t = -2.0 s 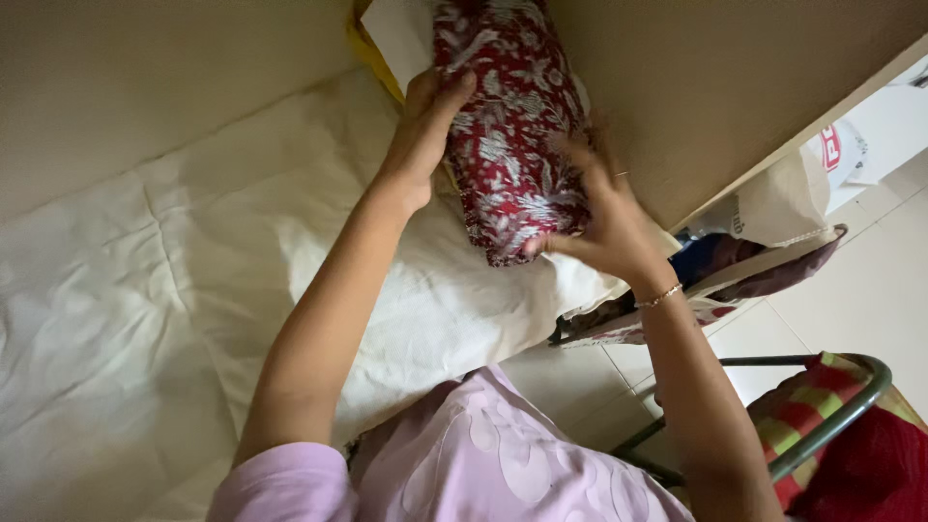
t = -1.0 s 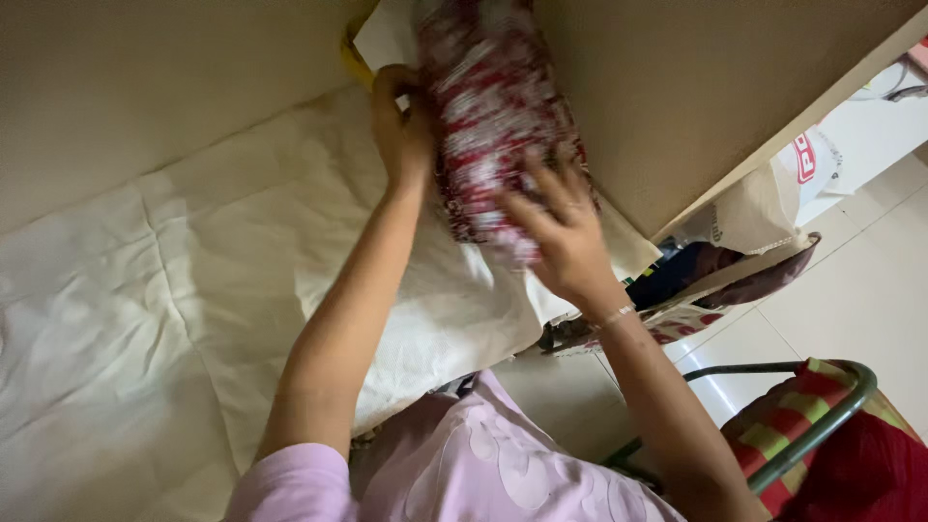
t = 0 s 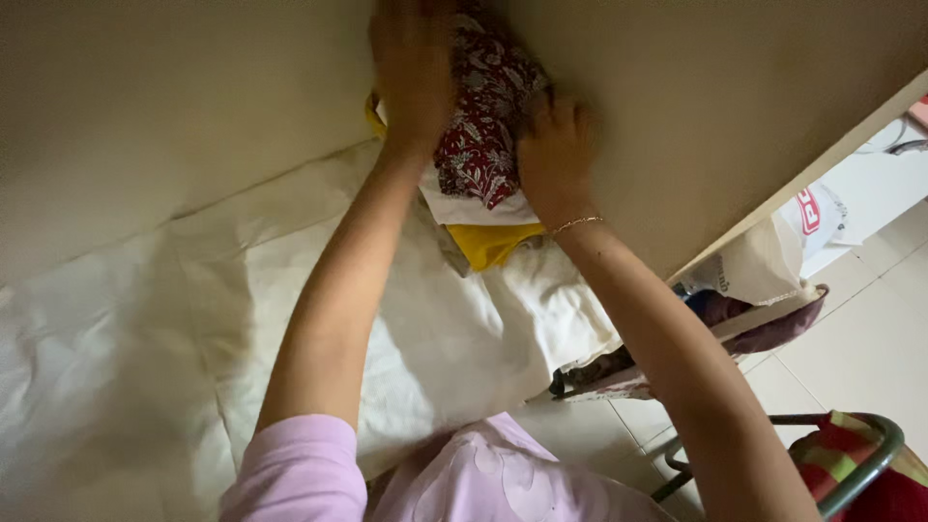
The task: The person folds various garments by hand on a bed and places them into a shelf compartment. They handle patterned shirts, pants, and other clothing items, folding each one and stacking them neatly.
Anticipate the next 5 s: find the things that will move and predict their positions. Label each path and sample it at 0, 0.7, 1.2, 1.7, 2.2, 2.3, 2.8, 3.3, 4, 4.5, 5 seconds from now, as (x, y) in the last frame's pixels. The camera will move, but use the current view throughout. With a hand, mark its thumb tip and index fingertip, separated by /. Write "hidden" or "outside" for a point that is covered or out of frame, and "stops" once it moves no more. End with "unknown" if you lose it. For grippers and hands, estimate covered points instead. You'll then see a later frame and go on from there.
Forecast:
maroon garment with white floral print: (486, 109) (492, 148) (494, 161) (486, 168) hidden hidden hidden hidden hidden hidden hidden
right hand: (521, 134)/(531, 93) (498, 194)/(503, 146) (502, 236)/(494, 182) (523, 240)/(517, 178) (626, 368)/(636, 340) (677, 426)/(687, 400) outside outside outside outside outside

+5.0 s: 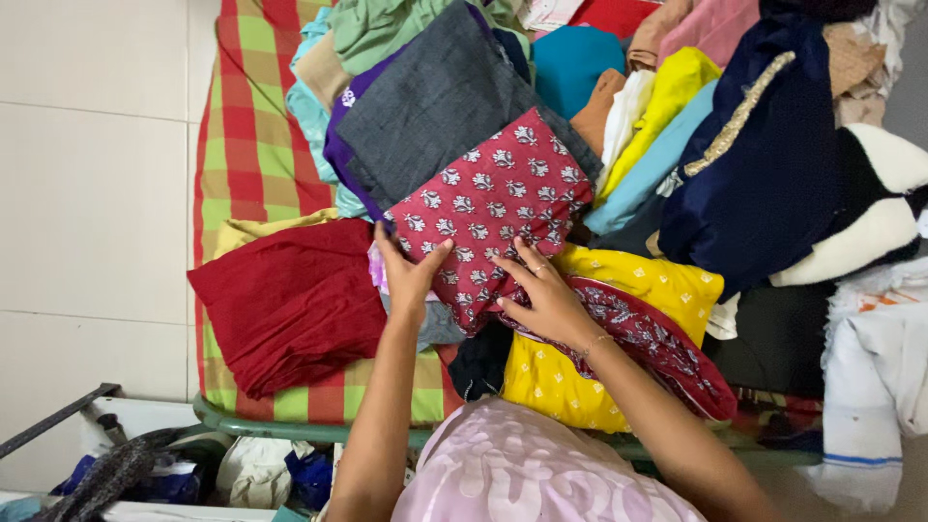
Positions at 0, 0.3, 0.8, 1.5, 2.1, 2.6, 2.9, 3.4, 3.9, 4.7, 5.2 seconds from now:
pink-red garment with white motifs: (490, 210) (504, 207) (523, 249) (580, 327) (574, 285) stops
white pants with embroidered cuffs: hidden hidden hidden outside outside outside outside (473, 67) (402, 136) (831, 423) (596, 261)
left hand: (451, 245)/(389, 217) (449, 252)/(437, 225) (449, 278)/(413, 236) (427, 268)/(452, 248) (497, 139)/(461, 80) (499, 145)/(470, 103) (502, 138)/(472, 95) (450, 204)/(438, 170) (349, 168)/(342, 136) (375, 404)/(357, 320) (390, 352)/(403, 325)
right hand: (501, 304)/(495, 257) (503, 282)/(496, 234) (510, 243)/(477, 224) (619, 310)/(643, 252) (579, 124)/(585, 94) outside outside (451, 259)/(445, 232) (532, 62)/(523, 41) outside (656, 391)/(668, 367)

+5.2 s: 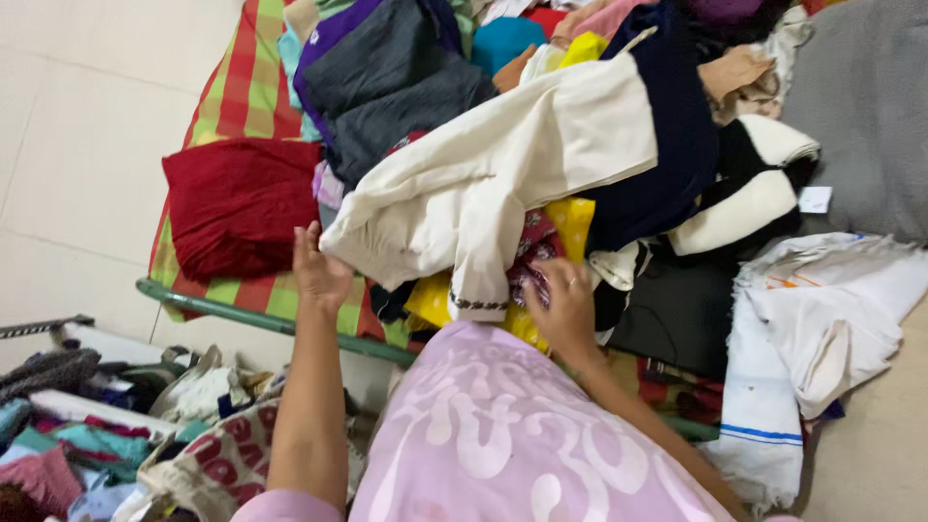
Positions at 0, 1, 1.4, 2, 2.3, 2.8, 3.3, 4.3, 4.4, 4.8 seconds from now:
white pants with embroidered cuffs: (493, 174) (499, 165) (481, 212) (448, 259) (382, 244) (447, 251) (581, 234) (465, 204) (405, 236) (414, 256)
left hand: (305, 226)/(326, 216) (193, 156)/(177, 111) (44, 147)/(53, 112) (171, 199)/(199, 179) (177, 199)/(210, 189) (287, 198)/(274, 151) (517, 273)/(511, 238) (441, 245)/(445, 224) (375, 244)/(396, 224) (363, 253)/(355, 231)

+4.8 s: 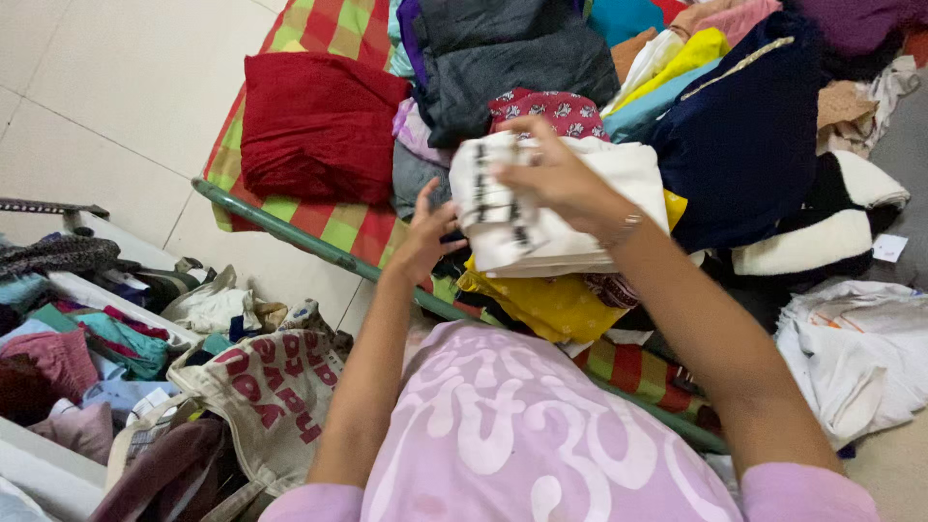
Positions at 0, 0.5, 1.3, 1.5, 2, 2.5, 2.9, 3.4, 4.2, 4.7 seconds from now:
white pants with embroidered cuffs: (558, 210) (572, 205) (572, 199) (600, 239) (678, 292) (661, 377) (576, 395) (461, 454) outside outside
left hand: (451, 203)/(436, 181) (524, 210)/(476, 182) (497, 221)/(472, 197) (502, 241)/(478, 218) (581, 335)/(552, 294) (548, 332)/(591, 283) (505, 367)/(536, 306) (465, 489)/(461, 423) outside outside
right hand: (498, 175)/(503, 132) (628, 188)/(658, 149) (626, 245)/(636, 187) (664, 245)/(654, 203) (705, 272)/(674, 234) (639, 473)/(598, 387) (629, 445)/(615, 410) (531, 394)/(499, 329) outside outside

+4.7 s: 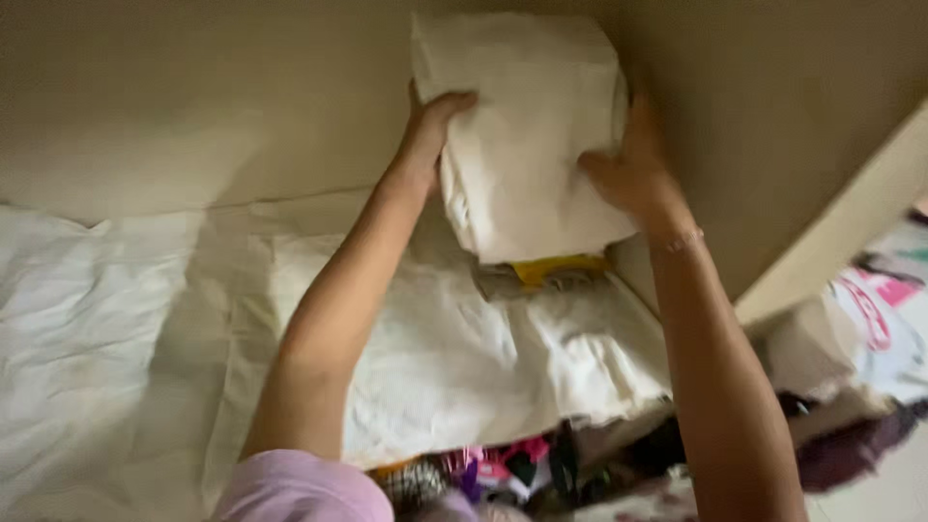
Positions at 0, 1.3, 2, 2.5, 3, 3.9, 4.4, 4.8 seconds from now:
white pants with embroidered cuffs: (529, 138) (533, 163) (528, 136) (592, 125) hidden hidden hidden hidden
left hand: (472, 108)/(473, 104) (534, 137)/(533, 120) (504, 128)/(474, 121) (687, 330)/(679, 251) outside outside outside outside
right hand: (587, 152)/(603, 89) (534, 172)/(538, 142) (549, 197)/(555, 163) (712, 418)/(744, 351) outside unknown

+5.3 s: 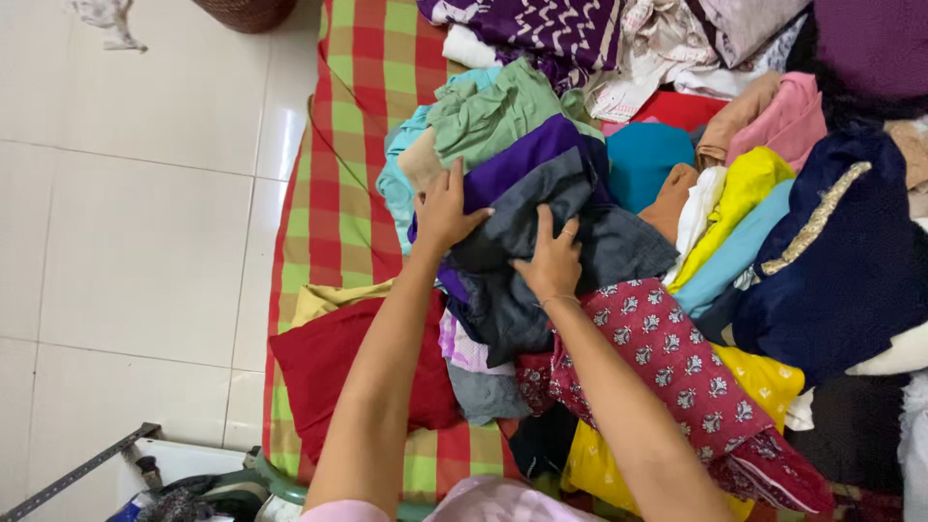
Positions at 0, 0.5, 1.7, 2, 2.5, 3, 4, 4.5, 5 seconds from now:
purple garment with white emblem: (508, 167) (558, 264) (396, 479) (609, 495) (715, 434) (750, 479) (770, 390) (871, 491) outside
dark grey folded garment: (558, 261) (584, 313) (627, 366) stops
left hand: (490, 213)/(459, 159) (515, 301)/(520, 290) (374, 496)/(360, 439) outside/(613, 511) (662, 448)/(634, 409) (654, 477)/(635, 441) (682, 409)/(657, 396) outside (671, 480)/(667, 463)
right hand: (515, 264)/(545, 206) (583, 287)/(589, 267) (637, 380)/(681, 343) (665, 507)/(613, 415) (780, 440)/(752, 407) outside/(808, 477) (782, 507)/(796, 475) outside/(899, 519) outside

